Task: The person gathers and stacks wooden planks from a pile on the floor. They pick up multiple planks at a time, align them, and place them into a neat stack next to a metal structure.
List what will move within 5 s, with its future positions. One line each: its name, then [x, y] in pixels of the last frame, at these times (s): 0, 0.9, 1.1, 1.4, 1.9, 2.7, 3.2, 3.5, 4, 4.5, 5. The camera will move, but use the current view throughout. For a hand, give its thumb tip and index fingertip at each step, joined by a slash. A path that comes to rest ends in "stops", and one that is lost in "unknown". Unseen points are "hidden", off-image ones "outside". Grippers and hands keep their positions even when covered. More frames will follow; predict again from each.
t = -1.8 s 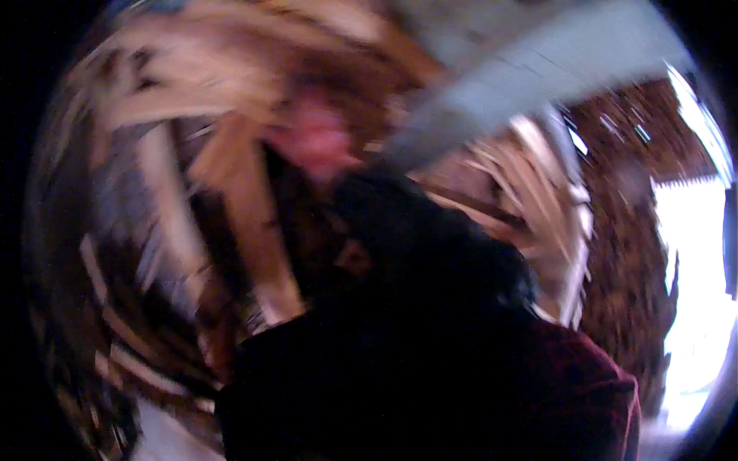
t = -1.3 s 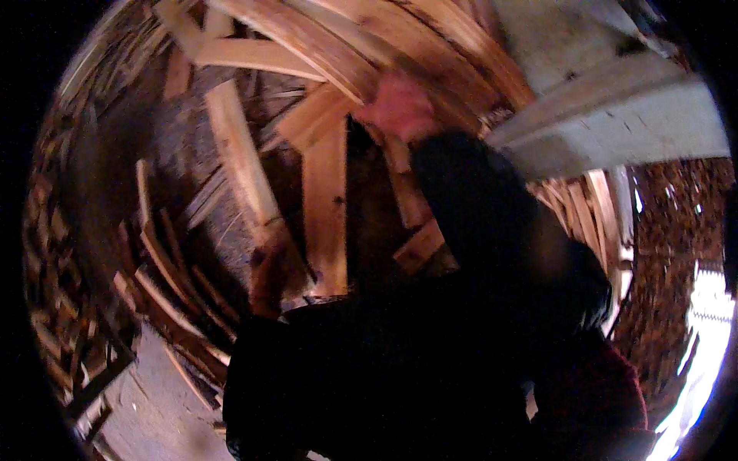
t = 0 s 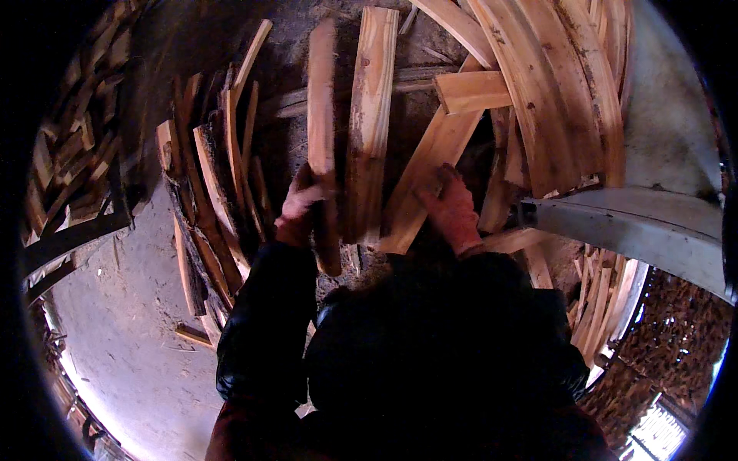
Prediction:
narrow reddish plank: [323, 144] [367, 167] [469, 204] [557, 325] [559, 342] [559, 342] hidden hidden hidden hidden hidden
long brown plank: hidden hidden hidden hidden hidden [433, 112] [433, 112] [433, 112] [453, 176] [362, 145] [352, 160]
wide pale plank: hidden hidden hidden hidden hidden [440, 72] [440, 72] [440, 72] [426, 96] [367, 148] [393, 91]
rough speckled plank: hidden hidden hidden hidden hidden hidden hidden hidden hidden [457, 79] [441, 81]
left hand: [328, 187]/[328, 167] [382, 219]/[391, 212] [399, 214]/[400, 206] [377, 130]/[376, 108] [421, 85]/[429, 44] [404, 148]/[402, 96] [400, 166]/[396, 122] [446, 195]/[426, 174] [456, 161]/[464, 153] [362, 189]/[369, 166] [352, 168]/[365, 164]
right hand: [414, 191]/[433, 170] [413, 209]/[416, 197] [516, 248]/[512, 234] [581, 359]/[587, 348] [505, 368]/[523, 363] [539, 346]/[544, 339] [525, 178]/[570, 139] [506, 137]/[546, 114] [508, 154]/[527, 130] [475, 193]/[489, 149] [420, 139]/[415, 109]

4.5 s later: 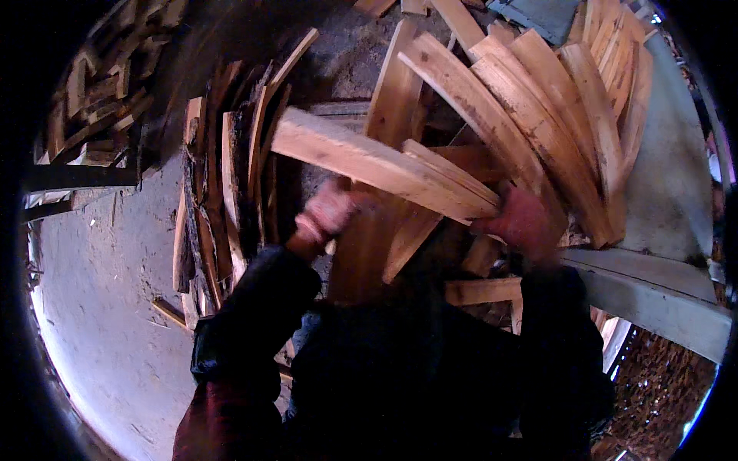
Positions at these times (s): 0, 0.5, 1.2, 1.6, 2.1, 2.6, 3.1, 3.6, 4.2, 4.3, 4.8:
long brown plank: [378, 161] [365, 174] [316, 190] [316, 186] [317, 188] [315, 223] [312, 237] [327, 231] [326, 220] [317, 217] [315, 207]
wide pale plank: [381, 167] [417, 118] [351, 166] [348, 168] [340, 166] [337, 137] [331, 135] [355, 131] [347, 119] [340, 117] [340, 113]
rough speckled plank: [479, 115] [464, 115] [445, 116] [430, 124] [420, 130] [329, 180] [326, 186] [346, 179] [344, 179] [337, 180] [342, 176]
smooth orange plank: [467, 161] [467, 161] [467, 161] [467, 161] [467, 161] [467, 161] [459, 162] [520, 299] [562, 307] [561, 279] [415, 211]
left hand: [372, 196]/[383, 177] [368, 175]/[378, 176] [329, 244]/[321, 223] [313, 203]/[317, 192] [308, 176]/[320, 172] [281, 171]/[316, 166] [290, 175]/[315, 172] [293, 174]/[329, 169] [299, 174]/[331, 168] [298, 170]/[327, 170] [301, 173]/[314, 176]
right hand: [475, 221]/[495, 185] [440, 151]/[438, 130] [481, 170]/[517, 134] [471, 183]/[498, 149] [459, 175]/[485, 161] [396, 195]/[415, 193] [467, 158]/[454, 148] [516, 318]/[503, 302] [570, 400]/[569, 369] [564, 397]/[569, 361] [483, 204]/[508, 170]

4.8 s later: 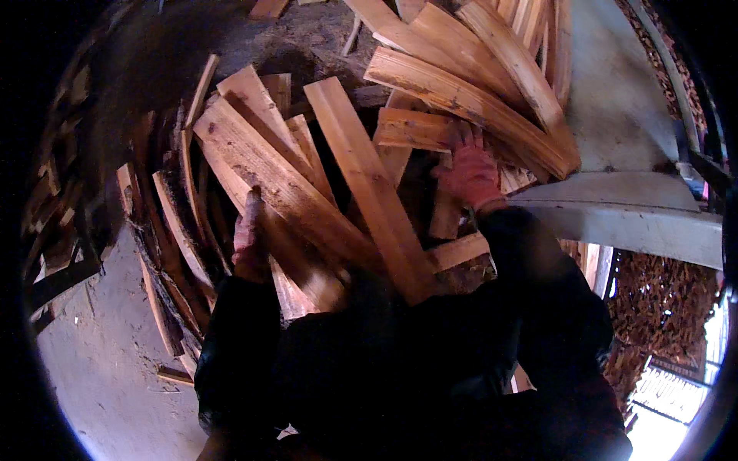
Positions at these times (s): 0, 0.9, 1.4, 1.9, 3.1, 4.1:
wide pale plank: [268, 124] [257, 113] [257, 111] [260, 113] hidden [268, 90]
rough speckled plank: [288, 184] [267, 175] [269, 174] [266, 172] [232, 131] [249, 145]
orange wooden plank: [421, 130] [320, 188] [320, 188] [320, 188] hidden hidden
bark-streaked plank: [467, 104] [432, 108] [421, 96] [339, 175] [275, 173] [298, 171]
wide knotted plank: hidden hidden hidden [411, 80] [411, 80] [411, 146]
left hand: [247, 194]/[260, 194] [237, 197]/[262, 193] [235, 196]/[262, 189] [234, 201]/[259, 190] [238, 187]/[264, 179] [251, 185]/[261, 189]
right hand: [434, 167]/[448, 127] [411, 119]/[438, 75] [394, 87]/[416, 63] [379, 184]/[382, 177] [396, 200]/[399, 190] [420, 162]/[401, 150]

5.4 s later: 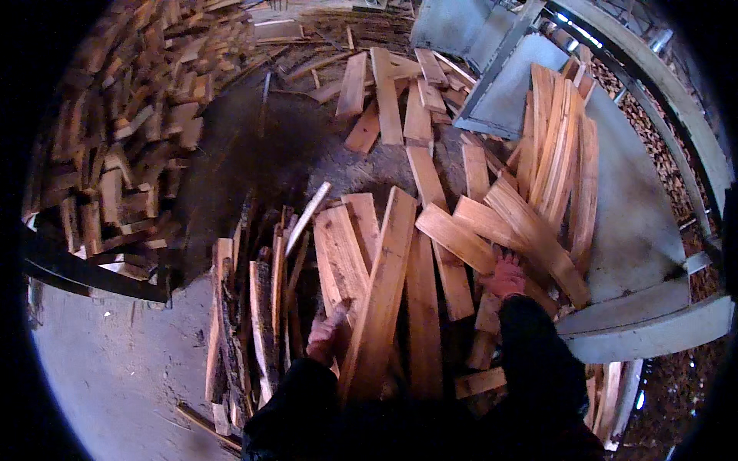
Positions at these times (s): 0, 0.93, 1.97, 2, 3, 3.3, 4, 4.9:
bark-streaked plank: [378, 294] [379, 290] [370, 294] [371, 295] [378, 324] [378, 316] hidden hidden
tan wooden plank: [479, 250] [420, 281] [402, 293] [402, 293] hidden hidden hidden hidden
broad tan plank: [496, 228] [496, 228] [496, 314] [487, 323] [426, 286] [444, 294] [440, 290] [437, 298]
narrow brown plank: [540, 240] [540, 240] [540, 240] [540, 240] [540, 240] [540, 240] [540, 240] [512, 330]
left hand: [346, 303]/[339, 296] [344, 299]/[338, 306] [353, 310]/[355, 302] [351, 310]/[353, 303] [346, 309]/[348, 311] [349, 306]/[348, 307] [348, 320]/[340, 312] [358, 327]/[328, 306]
right hand: [479, 279]/[501, 244] [442, 279]/[456, 268] [504, 313]/[491, 288] [503, 315]/[491, 290] [461, 275]/[466, 267] [464, 298]/[470, 288] [411, 306]/[439, 287] [473, 329]/[508, 322]

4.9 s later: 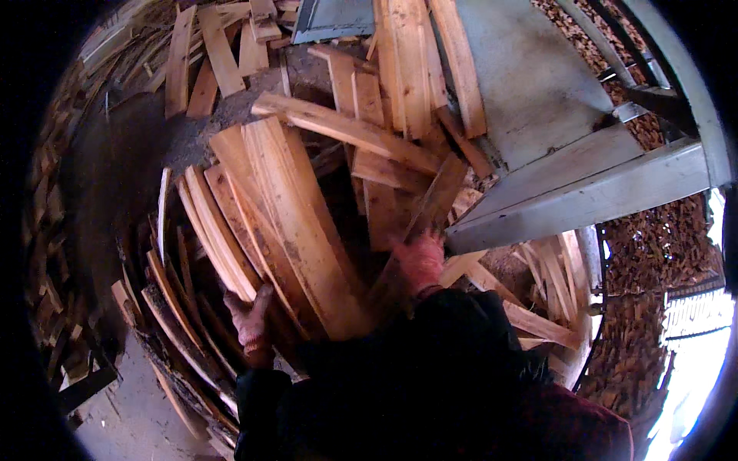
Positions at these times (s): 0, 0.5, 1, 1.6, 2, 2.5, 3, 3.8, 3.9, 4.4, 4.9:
rough speckled plank: [225, 230] [222, 242] [225, 250] [229, 249] [230, 249] [229, 262] [231, 254] [230, 270] [244, 269] hidden hidden
narrow brown plank: [421, 230] [387, 195] [307, 244] [307, 244] [307, 244] [307, 244] hidden hidden hidden hidden hidden
long orange plank: [346, 129] [346, 129] [336, 129] [344, 144] [331, 224] [331, 224] hidden hidden hidden hidden hidden
light wooden plank: hidden hidden hidden [384, 97] [384, 97] [374, 126] [299, 232] [286, 243] stops
slim knotted plank: hidden hidden hidden hidden [320, 111] [320, 111] [320, 111] [341, 170] [378, 211] [356, 229] [340, 242]
left hand: [267, 290]/[234, 283] [256, 295]/[245, 291] [229, 250]/[223, 256] [226, 250]/[221, 254] [228, 248]/[224, 253] [221, 251]/[217, 259] [221, 253]/[215, 255] [234, 257]/[219, 256] [234, 262]/[221, 258] [233, 263]/[219, 258] [257, 257]/[247, 247]
right hand: [385, 240]/[422, 219] [372, 273]/[395, 235] [381, 159]/[403, 123] [371, 174]/[372, 169] [396, 193]/[403, 157] [363, 125]/[365, 95] [279, 232]/[285, 164] [398, 242]/[386, 228] [410, 258]/[392, 236] [324, 224]/[337, 222] [492, 374]/[491, 366]

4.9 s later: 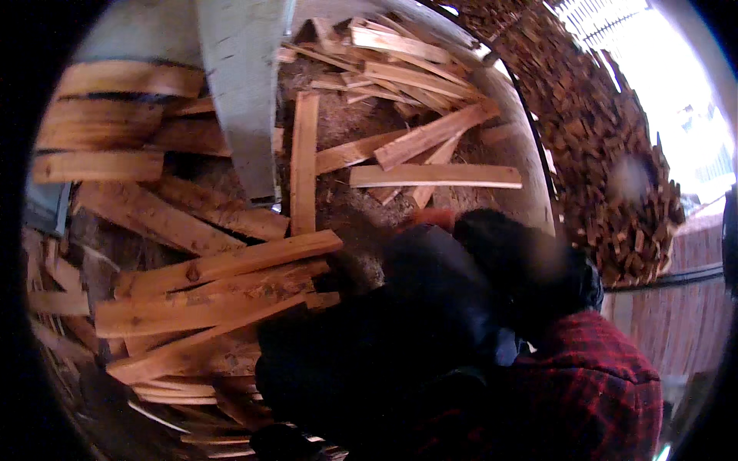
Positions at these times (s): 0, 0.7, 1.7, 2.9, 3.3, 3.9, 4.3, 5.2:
flat orange plank: [98, 166] [98, 166] hidden [78, 170] [116, 190] [141, 306] hidden hidden
wide orange plank: [101, 124] [101, 124] [101, 124] [101, 124] [101, 124] [101, 124] [89, 123] [147, 266]
left hand: [201, 361]/[195, 360] [226, 376]/[223, 373] [380, 224]/[350, 209] [111, 139]/[111, 151] [137, 180]/[128, 172] [121, 282]/[122, 274] [93, 108]/[84, 136] [133, 284]/[111, 272]
right hand: [411, 229]/[410, 216] [415, 228]/[416, 205] [436, 191]/[428, 161] [327, 16]/[359, 6] [342, 33]/[371, 11] [288, 11]/outside [336, 68]/[364, 32] [187, 15]/outside

